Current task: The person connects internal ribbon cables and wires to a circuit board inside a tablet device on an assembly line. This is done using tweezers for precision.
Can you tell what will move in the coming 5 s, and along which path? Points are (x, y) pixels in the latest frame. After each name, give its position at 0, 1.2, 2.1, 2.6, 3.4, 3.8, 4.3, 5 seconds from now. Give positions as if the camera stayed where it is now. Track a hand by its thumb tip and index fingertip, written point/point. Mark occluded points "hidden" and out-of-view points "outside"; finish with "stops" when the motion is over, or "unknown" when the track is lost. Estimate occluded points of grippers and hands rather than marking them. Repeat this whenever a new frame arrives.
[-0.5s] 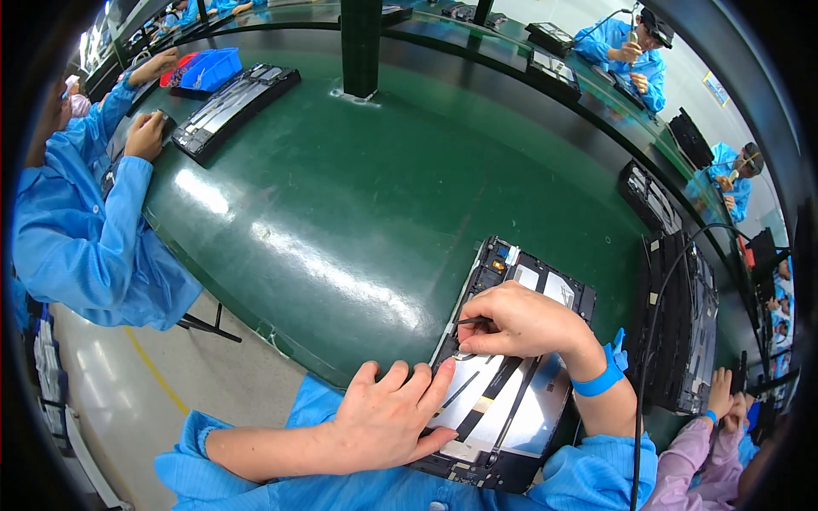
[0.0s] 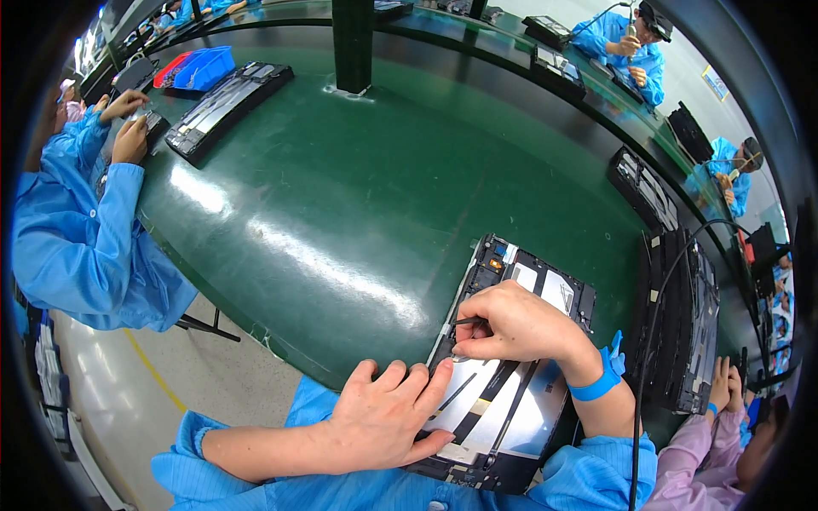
open tablet with ribbon cables: (509, 370) (510, 363) (507, 363) (513, 370) (521, 369) (523, 368) (531, 371) (528, 372)
thin black tweezers: (473, 321) (499, 277) (495, 268) hidden hidden hidden hidden hidden
left hand: (444, 431)/(443, 364) (450, 438)/(446, 376) (473, 307)/(458, 289) (492, 308)/(476, 291) (501, 312)/(485, 295) (501, 311)/(485, 294) (509, 313)/(493, 296) (510, 310)/(493, 297)
right hand: (461, 348)/(472, 336) (485, 297)/(494, 288) (486, 293)/(494, 285) (522, 345)/(515, 340) (498, 356)/(514, 354) (499, 356)/(513, 351) (509, 350)/(522, 346) (515, 327)/(526, 317)

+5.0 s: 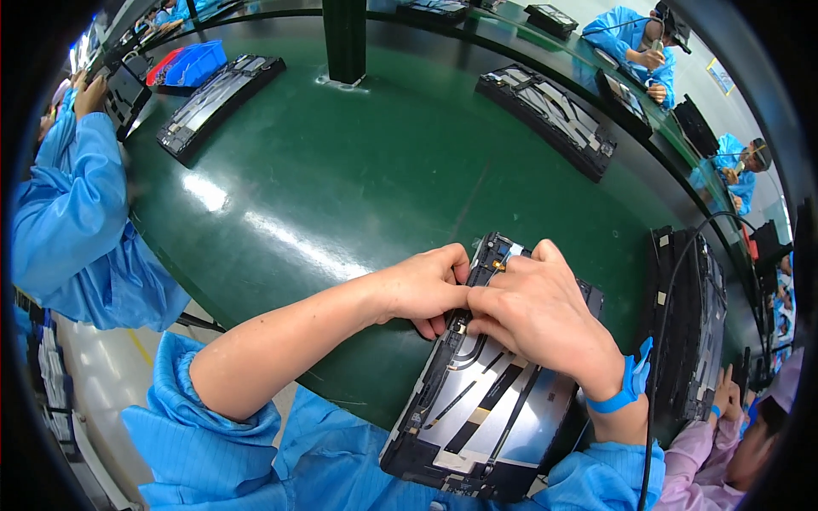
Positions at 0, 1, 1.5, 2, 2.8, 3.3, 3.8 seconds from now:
open tablet with ribbon cables: (496, 370) (496, 369) (488, 365) (495, 369) (501, 376) (488, 331) (306, 158)
thin black tweezers: hidden (505, 267) (499, 252) (505, 254) (519, 249) hidden hidden
left hand: (476, 300)/(461, 285) (475, 299)/(456, 286) (465, 291)/(445, 281) (457, 342)/(469, 300) (468, 355)/(482, 305) (441, 446)/(485, 434) (255, 249)/(239, 196)
right hand: (481, 319)/(493, 307) (488, 287)/(502, 279) (481, 284)/(504, 274) (491, 274)/(508, 263) (511, 280)/(518, 271) (528, 389)/(542, 376) (359, 259)/(371, 228)

